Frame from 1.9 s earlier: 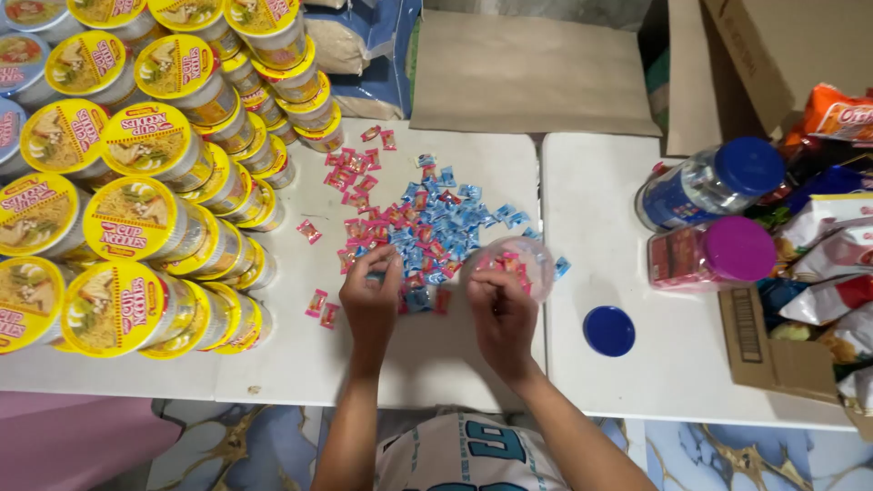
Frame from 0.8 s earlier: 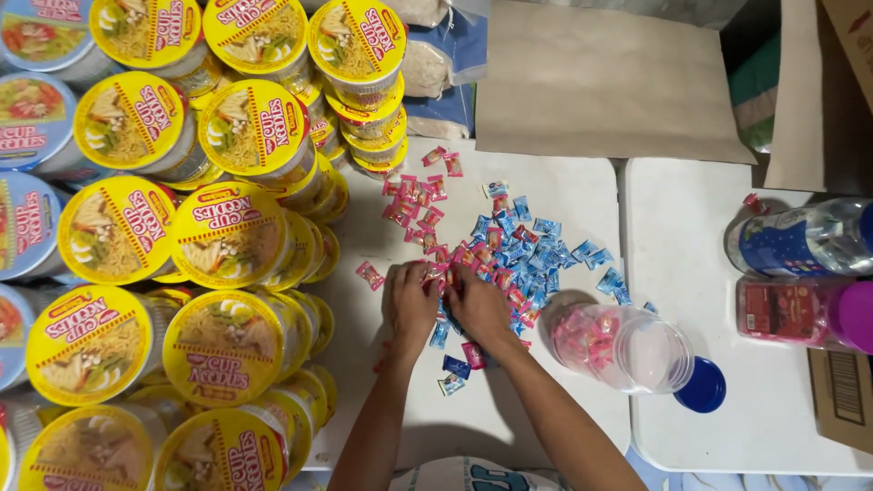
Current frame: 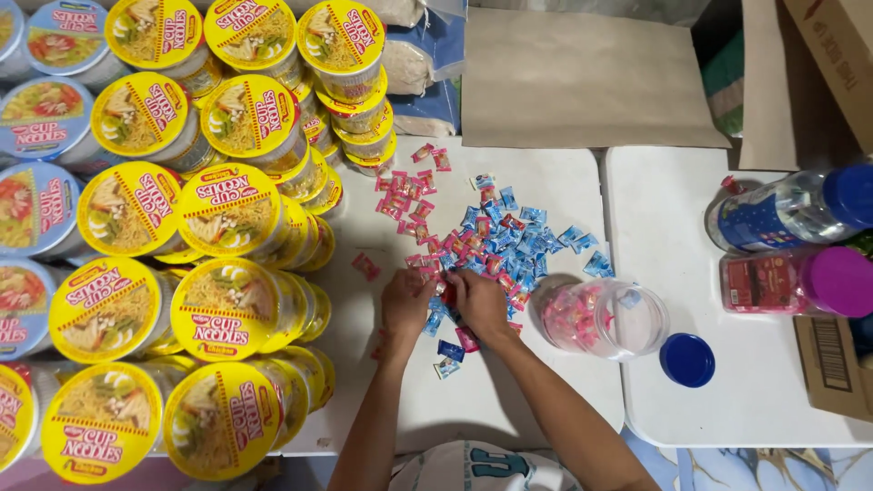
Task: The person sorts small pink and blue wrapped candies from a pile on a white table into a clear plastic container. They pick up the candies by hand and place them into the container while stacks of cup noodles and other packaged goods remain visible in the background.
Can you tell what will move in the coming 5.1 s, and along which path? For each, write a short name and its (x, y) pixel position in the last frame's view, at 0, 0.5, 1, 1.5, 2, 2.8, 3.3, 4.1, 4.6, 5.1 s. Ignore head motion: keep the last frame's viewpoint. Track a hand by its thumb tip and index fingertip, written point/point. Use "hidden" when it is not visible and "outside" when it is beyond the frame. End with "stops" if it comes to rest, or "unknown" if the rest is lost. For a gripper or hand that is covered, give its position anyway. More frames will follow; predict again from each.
pink wrapped candy: (427, 274) (457, 287) (538, 306) (596, 317) (604, 319) (610, 309) hidden hidden hidden hidden
pink wrapped candy: (449, 278) (491, 308) (587, 323) (640, 322) (646, 314) hidden hidden hidden hidden hidden
left hand: (433, 281)/(420, 279) (466, 291)/(453, 290) (539, 316)/(526, 316) (596, 327)/(585, 323) (606, 328)/(592, 325) (608, 317)/(601, 313) (622, 319)/(614, 310) (519, 318)/(515, 313) (444, 306)/(441, 303) (417, 291)/(416, 284)
right hand: (453, 277)/(453, 275) (510, 297)/(497, 308) (612, 314)/(595, 329) (661, 314)/(642, 324) (667, 308)/(648, 318) (678, 313)/(656, 313) (677, 316)/(654, 315) (594, 331)/(582, 330) (510, 316)/(503, 314) (474, 297)/(473, 298)

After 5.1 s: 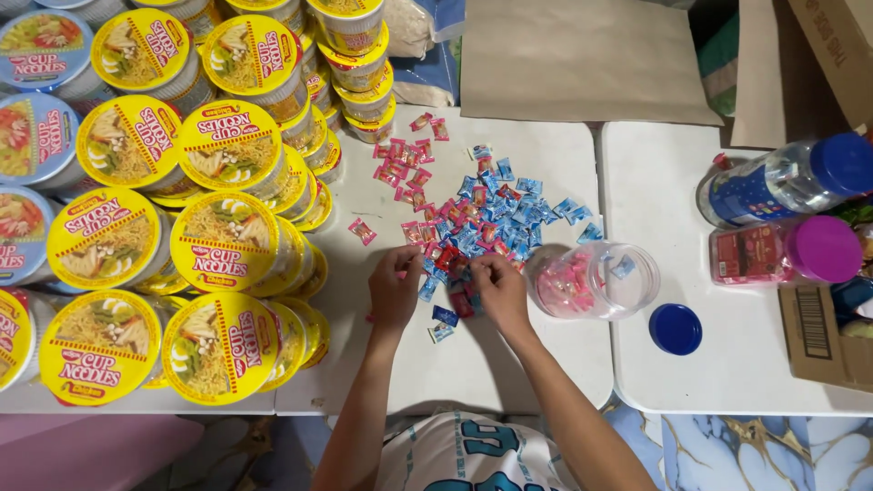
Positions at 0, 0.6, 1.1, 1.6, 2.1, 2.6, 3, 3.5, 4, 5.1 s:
pink wrapped candy: hidden (422, 230) (414, 231) (409, 243) (474, 238) (558, 271) (586, 272) (595, 275) (601, 273) hidden
pink wrapped candy: hidden hidden hidden (444, 247) (504, 251) (605, 274) (638, 281) (639, 283) hidden hidden
left hand: (419, 256)/(417, 250) (421, 243)/(413, 221) (423, 241)/(410, 222) (417, 244)/(406, 226) (476, 251)/(461, 229) (560, 282)/(545, 261) (588, 281)/(570, 260) (597, 282)/(580, 262) (603, 284)/(587, 258) (527, 279)/(529, 263)
right hand: (474, 265)/(472, 267) (437, 251)/(440, 244) (436, 251)/(440, 248) (441, 254)/(451, 247) (507, 263)/(511, 260) (623, 276)/(617, 271) (652, 282)/(647, 280) (661, 281)/(653, 279) (669, 282)/(655, 282) (630, 294)/(618, 296)

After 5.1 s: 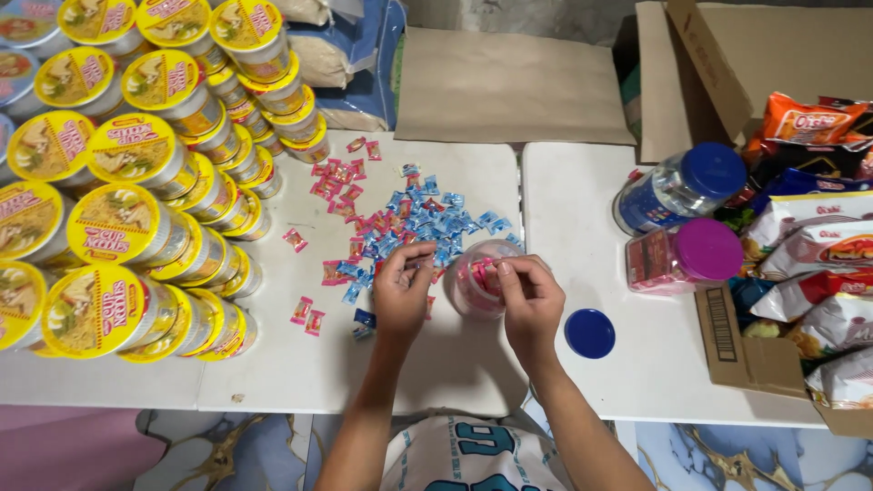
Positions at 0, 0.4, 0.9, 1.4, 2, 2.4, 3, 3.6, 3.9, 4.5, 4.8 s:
pink wrapped candy: hidden hidden hidden (342, 257) (344, 263) (341, 262) (341, 257) (416, 263) (450, 262) (470, 251) (473, 251)
pink wrapped candy: hidden hidden hidden hidden hidden (351, 256) (376, 251) (447, 254) (493, 253) hidden hidden
left hand: (429, 260)/(431, 246) (358, 258)/(359, 244) (329, 269)/(327, 247) (336, 275)/(331, 270) (345, 277)/(341, 250) (344, 263)/(342, 264) (341, 250)/(344, 262) (413, 255)/(408, 267) (448, 254)/(447, 263) (473, 251)/(470, 250) (478, 253)/(474, 248)
right hand: (503, 265)/(496, 268) (418, 267)/(418, 267) (367, 274)/(363, 268) (356, 280)/(358, 272) (344, 274)/(350, 250) (355, 258)/(354, 252) (385, 251)/(380, 254) (461, 256)/(451, 253) (509, 258)/(498, 255) (530, 259)/(512, 253) (533, 255)/(517, 251)

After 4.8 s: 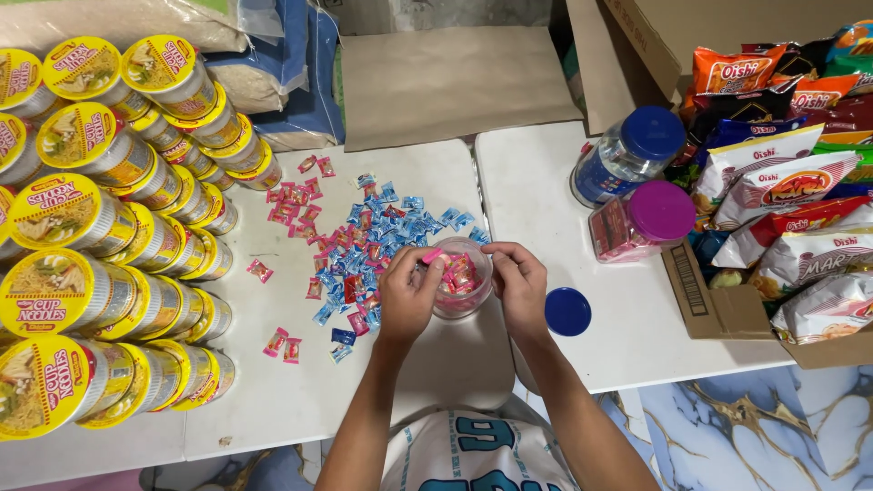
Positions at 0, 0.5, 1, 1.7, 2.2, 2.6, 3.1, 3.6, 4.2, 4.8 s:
pink wrapped candy: hidden hidden hidden hidden hidden (318, 276) (323, 273) (324, 277) (307, 268) (357, 274)
pink wrapped candy: hidden hidden hidden hidden hidden hidden hidden (336, 243) (333, 259) (383, 270)
left hand: (441, 260)/(438, 256) (457, 262)/(453, 254) (426, 266)/(426, 258) (314, 277)/(317, 272) (290, 273)/(293, 269) (313, 283)/(310, 274) (335, 280)/(312, 261) (328, 280)/(320, 272) (298, 275)/(287, 257) (338, 277)/(350, 261)
right hand: (498, 253)/(482, 251) (510, 249)/(495, 252) (484, 254)/(471, 257) (370, 263)/(367, 265) (339, 258)/(337, 259) (346, 258)/(343, 256) (315, 248)/(335, 250) (331, 245)/(336, 244) (339, 254)/(338, 265) (389, 267)/(392, 250)

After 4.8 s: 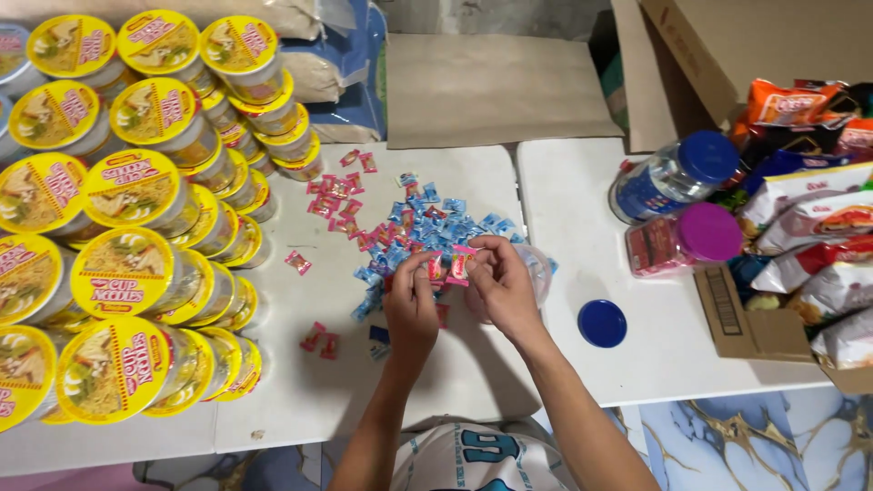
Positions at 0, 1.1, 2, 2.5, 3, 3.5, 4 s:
pink wrapped candy: (436, 269) (499, 272) hidden hidden hidden hidden hidden
pink wrapped candy: (460, 266) (527, 268) hidden hidden hidden hidden hidden
left hand: (418, 270)/(430, 255) (493, 273)/(493, 261) (510, 274)/(509, 259) (449, 277)/(446, 265) (399, 276)/(397, 262) (404, 284)/(402, 268) (409, 293)/(404, 267)
right hand: (468, 263)/(470, 247) (538, 260)/(529, 246) (555, 261)/(547, 254) (508, 266)/(502, 259) (451, 269)/(445, 265) (430, 276)/(425, 271) (423, 295)/(414, 281)

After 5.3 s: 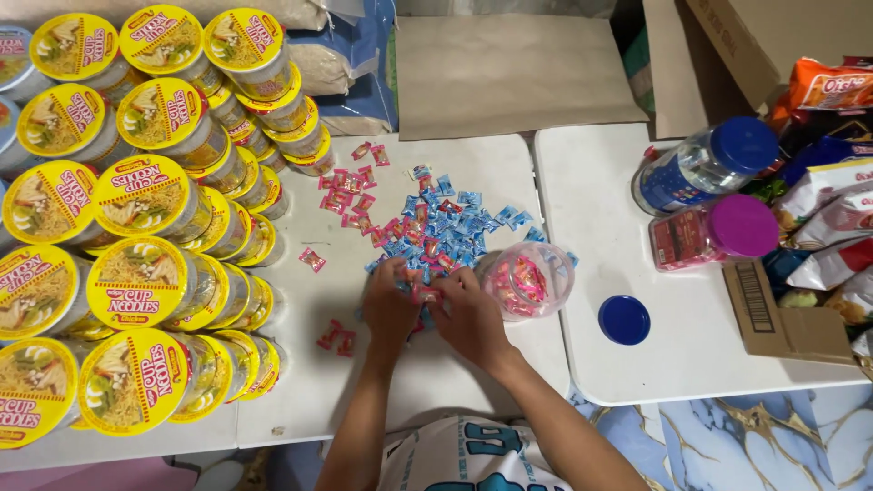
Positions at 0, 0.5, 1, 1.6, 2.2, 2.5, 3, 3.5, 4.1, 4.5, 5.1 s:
pink wrapped candy: (408, 276) (471, 263) (515, 262) (515, 271) hidden hidden hidden hidden hidden hidden hidden
pink wrapped candy: (426, 292) (492, 292) (559, 276) hidden hidden hidden hidden hidden hidden hidden hidden
bunch of pink wrapped candies: (349, 188) (349, 188) (349, 188) (349, 188) (349, 188) (349, 188) (349, 188) (349, 188) (356, 163) (352, 168) (380, 272)
left hand: (419, 274)/(402, 260) (482, 269)/(465, 247) (525, 271)/(508, 245) (528, 280)/(509, 256) (538, 291)/(521, 265) (492, 291)/(476, 265) (400, 285)/(385, 265) (353, 241)/(337, 222) (381, 203)/(336, 157) (383, 201)/(339, 156) (397, 282)/(371, 249)
right hand: (431, 299)/(432, 288) (494, 300)/(499, 280) (560, 287)/(569, 268) (569, 284)/(573, 261) (574, 278)/(575, 265) (540, 278)/(540, 268) (453, 269)/(454, 261) (387, 222)/(390, 215) (373, 147)/(376, 122) (349, 161)/(344, 146) (379, 267)/(365, 246)

